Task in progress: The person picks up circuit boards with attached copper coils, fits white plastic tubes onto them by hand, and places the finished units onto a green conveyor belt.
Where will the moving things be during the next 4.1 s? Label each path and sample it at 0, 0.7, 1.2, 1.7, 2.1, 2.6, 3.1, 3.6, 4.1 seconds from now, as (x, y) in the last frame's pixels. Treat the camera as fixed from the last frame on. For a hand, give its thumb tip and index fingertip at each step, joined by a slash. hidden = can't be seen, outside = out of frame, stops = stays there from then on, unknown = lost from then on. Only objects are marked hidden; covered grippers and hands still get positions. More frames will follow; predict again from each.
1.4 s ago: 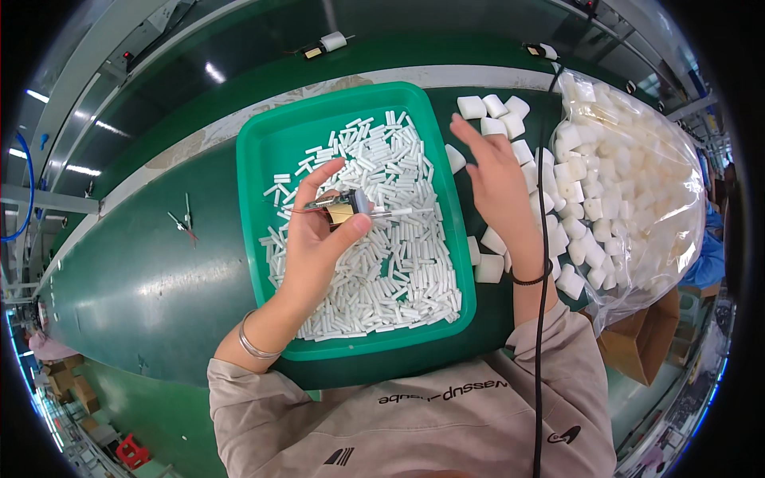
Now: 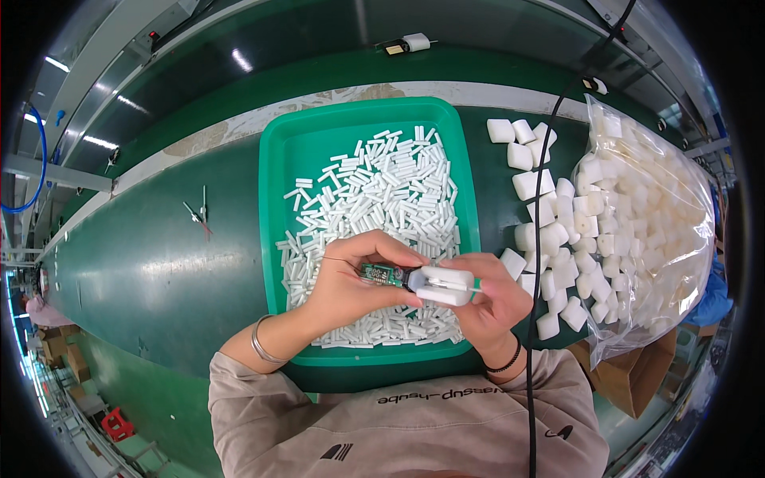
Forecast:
circuit board assembly with battery and thin stem: (392, 276) (398, 279) (383, 278) (391, 278) (388, 278) (250, 84) (260, 95) stops
white foam sleeve: (443, 286) (443, 279) (432, 277) (435, 285) (432, 282) (269, 72) (271, 81) stops
left hand: (421, 305)/(415, 265) (420, 299)/(416, 263) (413, 294)/(414, 268) (411, 300)/(412, 271) (414, 297)/(416, 265) (255, 69)/(229, 71) (254, 130)/(237, 113) (245, 180)/(248, 167) (261, 191)/(262, 183)
right hand: (441, 293)/(460, 272) (439, 301)/(458, 267) (448, 300)/(459, 262) (446, 290)/(446, 266) (439, 291)/(436, 262) (409, 314)/(411, 289) (410, 304)/(413, 293) (396, 306)/(399, 279) (402, 302)/(405, 278)

